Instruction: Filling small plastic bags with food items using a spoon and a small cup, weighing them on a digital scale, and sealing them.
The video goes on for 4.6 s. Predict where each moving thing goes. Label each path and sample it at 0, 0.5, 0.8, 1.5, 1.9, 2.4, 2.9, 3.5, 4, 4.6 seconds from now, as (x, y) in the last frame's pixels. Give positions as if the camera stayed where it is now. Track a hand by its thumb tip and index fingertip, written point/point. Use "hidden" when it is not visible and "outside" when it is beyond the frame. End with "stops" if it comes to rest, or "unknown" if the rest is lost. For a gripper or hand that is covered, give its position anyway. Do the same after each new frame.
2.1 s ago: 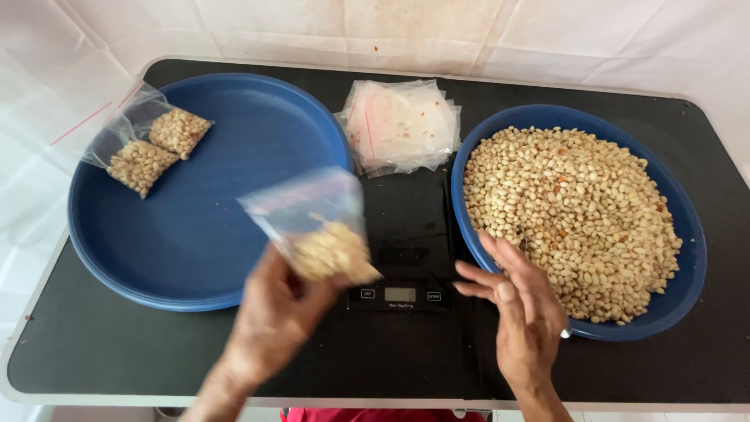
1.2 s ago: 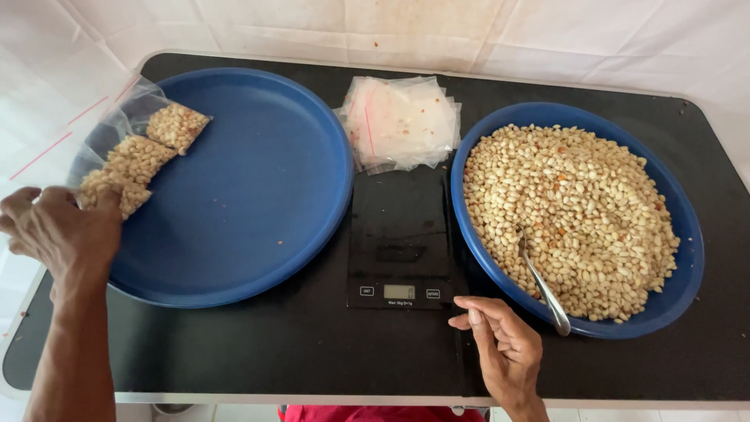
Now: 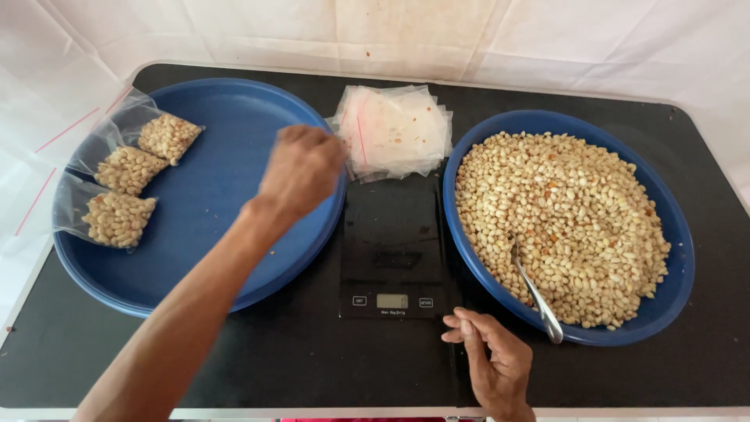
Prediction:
clear zip bag with red seal: (390, 130) (396, 130) (397, 129) (395, 128) (406, 93) (461, 259) (533, 266) (546, 272) (500, 230) (506, 237)
left hand: (314, 158)/(326, 170) (381, 151)/(372, 143) (390, 156)/(380, 135) (370, 131)/(365, 145) (377, 96)/(379, 101) (468, 211)/(483, 211) (473, 202)/(481, 197) (518, 231)/(536, 200) (511, 239)/(484, 237) (516, 320)/(489, 221)
right hand: (465, 326)/(457, 308) (462, 324)/(454, 312) (462, 322)/(453, 307) (460, 322)/(453, 308) (465, 324)/(480, 289) (461, 296)/(469, 296) (576, 269)/(587, 262) (589, 281)/(603, 263) (544, 259)/(570, 224) (516, 228)/(523, 231)

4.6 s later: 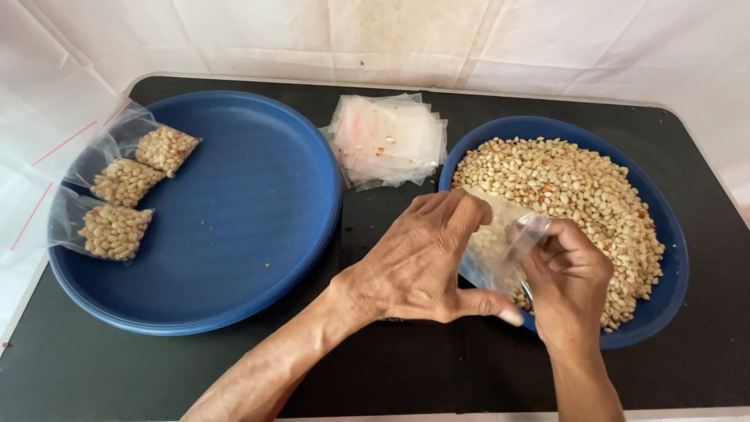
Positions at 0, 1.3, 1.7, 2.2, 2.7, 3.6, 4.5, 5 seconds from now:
clear zip bag with red seal: (498, 244) (476, 322) (486, 326) (500, 276) (503, 271) (505, 151) (504, 170) (506, 177)
metal spoon: (526, 290) (526, 290) (526, 290) (526, 290) (526, 290) (538, 286) (644, 229) (582, 216)
left hand: (510, 326)/(482, 229) (461, 358)/(446, 355) (468, 334)/(457, 319) (503, 325)/(525, 231) (509, 298)/(521, 231) (523, 194)/(499, 117) (516, 205)/(503, 140) (513, 207)/(503, 148)
right hand: (509, 234)/(516, 237) (498, 348)/(504, 335) (510, 311)/(506, 291) (516, 264)/(537, 221) (511, 288)/(518, 222) (566, 323)/(562, 305) (682, 211)/(660, 219) (595, 203)/(582, 213)

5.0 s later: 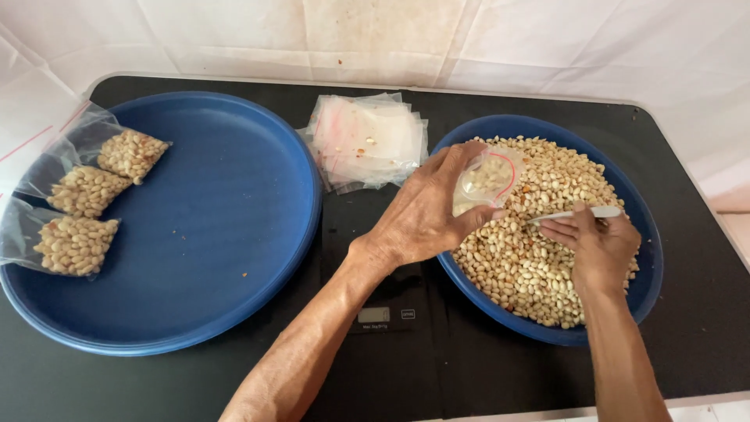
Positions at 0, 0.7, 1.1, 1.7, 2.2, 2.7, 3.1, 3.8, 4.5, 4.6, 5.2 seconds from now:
clear zip bag with red seal: (487, 179) (506, 197) (510, 198) (513, 199) (503, 193) (500, 193) (502, 194) (504, 200) (499, 192) stops
metal spoon: (562, 216) (606, 192) (644, 167) (581, 175) (657, 209) (563, 227) (590, 218) (619, 153) (666, 167) (662, 183) (563, 215)
left hand: (495, 211)/(484, 150) (516, 228)/(502, 166) (517, 231)/(500, 169) (515, 227)/(500, 167) (506, 221)/(491, 167) (502, 220)/(489, 168) (504, 223)/(492, 168) (507, 224)/(494, 171) (502, 217)/(487, 165) stops
right hand: (575, 202)/(563, 212) (629, 175)/(623, 184) (680, 141)/(684, 158) (592, 159)/(593, 160) (696, 185)/(676, 188) (570, 212)/(564, 221) (609, 203)/(600, 209) (642, 129)/(634, 135) (735, 140)/(686, 163) (708, 150)/(677, 171) (578, 200)/(569, 212)

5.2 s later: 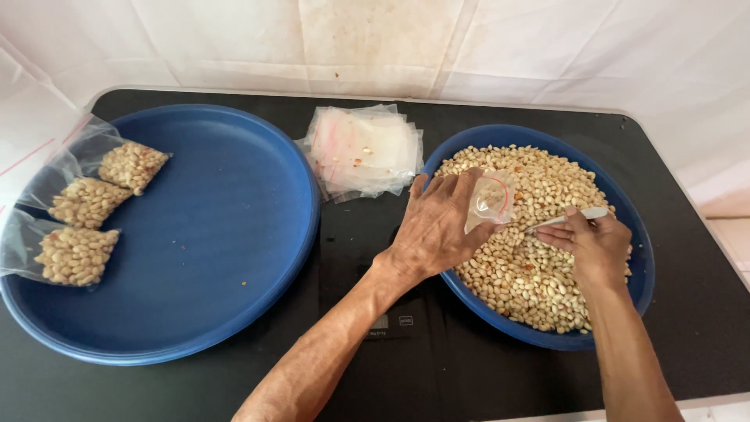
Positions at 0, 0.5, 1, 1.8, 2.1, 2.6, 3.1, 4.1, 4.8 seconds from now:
metal spoon: (553, 222) (582, 215) (619, 172) (627, 172) (582, 241) (535, 230) (567, 212) (609, 174) (555, 226)
right hand: (568, 206)/(561, 218) (604, 200)/(599, 208) (650, 147)/(646, 158) (663, 146)/(659, 148) (600, 220)/(596, 222) (541, 217)/(537, 223) (587, 198)/(582, 200) (634, 152)/(632, 159) (576, 209)/(567, 216)

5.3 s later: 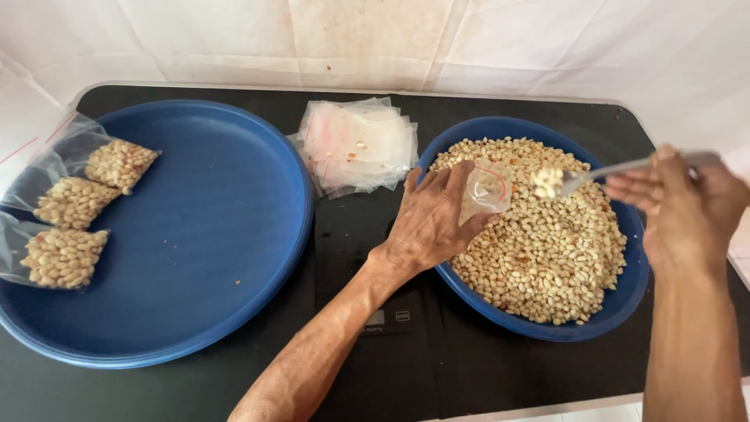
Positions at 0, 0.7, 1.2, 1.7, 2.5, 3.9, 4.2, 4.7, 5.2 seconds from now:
clear zip bag with red seal: (485, 192) (485, 192) (485, 187) (482, 189) (476, 184) (426, 195) (421, 202) (402, 224) (375, 226)
metal spoon: (621, 169) (628, 159) (554, 217) (552, 218) (558, 220) stops
left hand: (491, 215)/(473, 169) (490, 213)/(473, 167) (486, 210)/(472, 166) (485, 209)/(470, 165) (484, 214)/(469, 156) (372, 220)/(379, 226) (367, 206)/(374, 193) (374, 205)/(369, 212) (357, 214)/(359, 210)
right hand: (663, 143)/(649, 154) (663, 155)/(665, 149) (565, 210)/(565, 207) (555, 207)/(562, 207) (491, 201)/(484, 200) (470, 199)/(454, 177) (464, 202)/(447, 180) (436, 227)/(418, 210) (416, 228)/(394, 217)

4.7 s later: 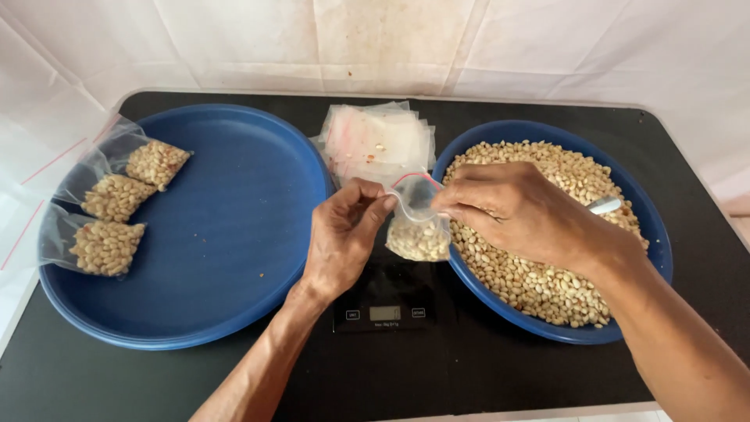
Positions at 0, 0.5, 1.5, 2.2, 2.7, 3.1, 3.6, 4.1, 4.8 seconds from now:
clear zip bag with red seal: (418, 219) (393, 221) (388, 228) stops
metal spoon: (586, 211) (586, 211) (586, 211) (586, 211) (586, 211) (586, 211) (586, 211) (586, 211) (569, 217)
left hand: (392, 201)/(387, 208) (376, 209)/(378, 205) (368, 223)/(366, 221) (372, 224)/(365, 214) (370, 223)/(365, 220) (361, 214)/(359, 214) (368, 228)/(363, 212) (345, 229)/(337, 199) (321, 210)/(316, 203)
right hand: (451, 222)/(434, 206) (432, 223)/(411, 212) (419, 235)/(401, 222) (411, 240)/(395, 218) (409, 234)/(394, 216) (419, 214)/(404, 214) (411, 246)/(389, 218) (447, 233)/(449, 203) (553, 230)/(559, 225)

